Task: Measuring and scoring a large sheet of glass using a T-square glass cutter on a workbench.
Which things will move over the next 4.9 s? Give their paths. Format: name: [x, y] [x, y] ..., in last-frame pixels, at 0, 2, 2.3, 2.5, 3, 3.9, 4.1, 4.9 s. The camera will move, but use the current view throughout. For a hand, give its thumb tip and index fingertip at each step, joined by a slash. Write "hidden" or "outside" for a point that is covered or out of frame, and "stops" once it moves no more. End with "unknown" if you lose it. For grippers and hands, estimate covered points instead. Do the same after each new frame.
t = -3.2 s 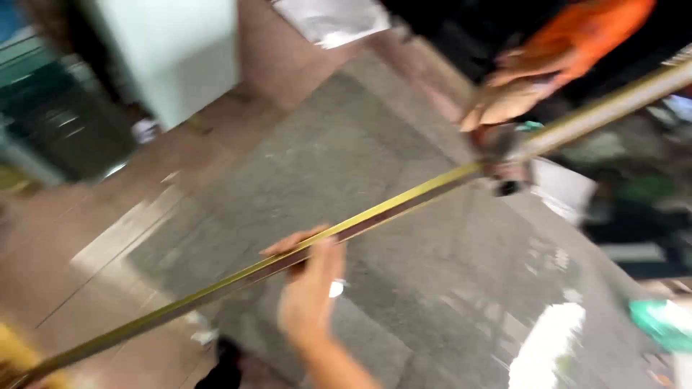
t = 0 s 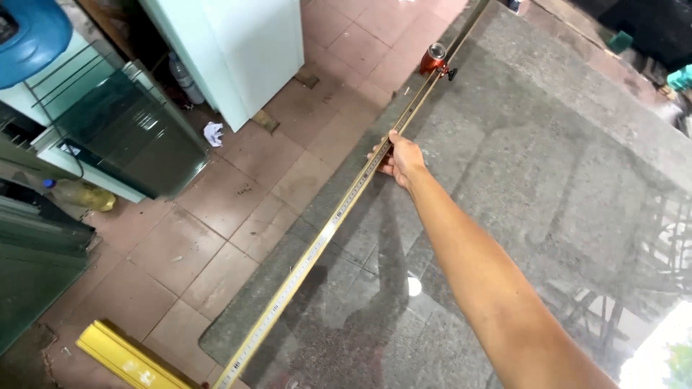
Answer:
yellow T-square glass cutter: [351, 194] outside outside outside outside outside outside outside
right hand: [394, 131]/[384, 140] outside outside outside outside outside outside outside

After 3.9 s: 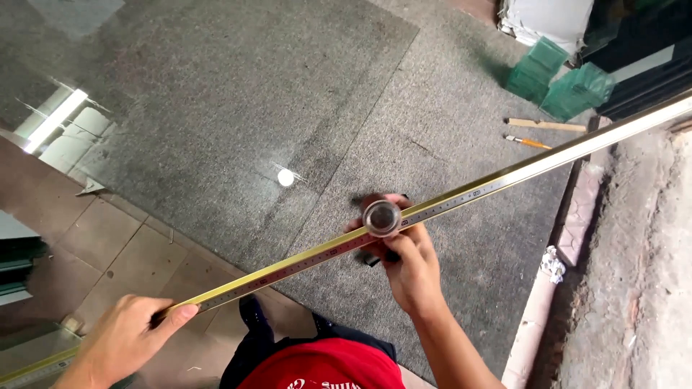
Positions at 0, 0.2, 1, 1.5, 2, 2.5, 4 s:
yellow T-square glass cutter: [351, 240] [371, 242] [379, 237] [371, 242] [372, 244] [368, 235] outside
left hand: [195, 306]/[150, 335] [168, 317]/[133, 347] [151, 327]/[130, 359] [150, 333]/[143, 357] [146, 338]/[140, 361] [142, 341]/[137, 356] [83, 217]/[92, 233]
right hand: [385, 237]/[383, 202] [449, 220]/[447, 186] [430, 218]/[431, 198] [419, 222]/[418, 205] [421, 224]/[418, 205] [403, 251]/[422, 241] unknown

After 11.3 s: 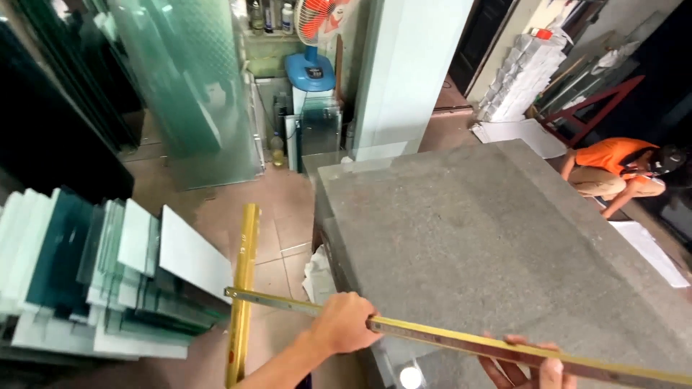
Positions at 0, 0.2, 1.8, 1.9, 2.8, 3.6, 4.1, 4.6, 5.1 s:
yellow T-square glass cutter: [454, 340] [462, 240] [472, 139] [460, 104] [353, 92] [329, 70] [330, 74] [338, 76] [351, 89]
left hand: [377, 328]/[371, 328] [318, 225]/[317, 229] unknown
right hand: [554, 358]/[534, 352] outside/[631, 238] [501, 134]/[501, 141] [501, 114]/[501, 114] [394, 93]/[392, 90] [337, 62]/[345, 60] [335, 65]/[345, 63] [329, 72]/[344, 90] [342, 106]/[339, 109]

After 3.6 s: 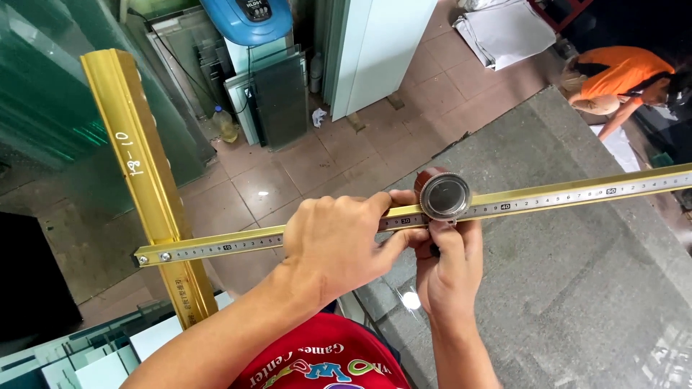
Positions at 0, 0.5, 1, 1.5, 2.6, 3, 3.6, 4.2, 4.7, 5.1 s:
yellow T-square glass cutter: [411, 217] [411, 219] [423, 215] [430, 206] [340, 76] [405, 88] [525, 139] [544, 139] [543, 142] [541, 157]
left hand: [411, 228]/[399, 200] [407, 231]/[389, 205] [406, 229]/[366, 222] [408, 221]/[367, 219] [299, 79]/[291, 75] [369, 78]/[364, 80] [444, 70]/[470, 42] [465, 105]/[465, 98] [471, 108]/[470, 104] [468, 112]/[467, 112]
right hand: [435, 215]/[435, 182] [429, 217]/[433, 186] [428, 251]/[432, 229] [417, 237]/[426, 263] [306, 80]/[307, 105] [372, 74]/[372, 101] [537, 152]/[536, 150] [592, 157]/[591, 158] [593, 166]/[593, 165] [572, 178]/[572, 176]

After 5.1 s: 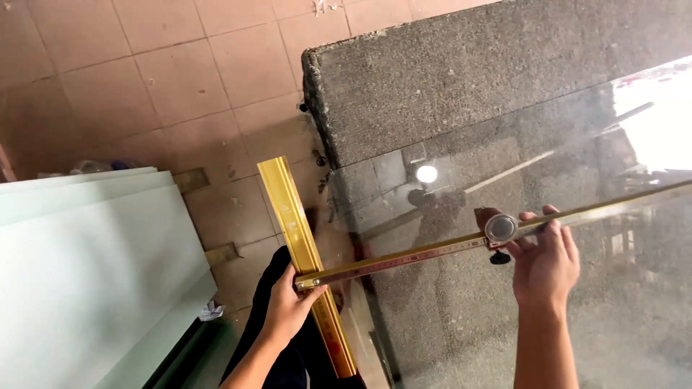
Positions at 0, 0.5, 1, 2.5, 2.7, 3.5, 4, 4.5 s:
yellow T-square glass cutter: [481, 239] [470, 163] [471, 152] outside outside outside outside outside
left hand: [326, 285]/[318, 267] [312, 227]/[309, 214] [313, 214]/[305, 213] outside outside outside outside outside
right hand: [551, 222]/[543, 209] [508, 148]/[503, 139] [508, 140]/[500, 134] outside outside outside outside outside

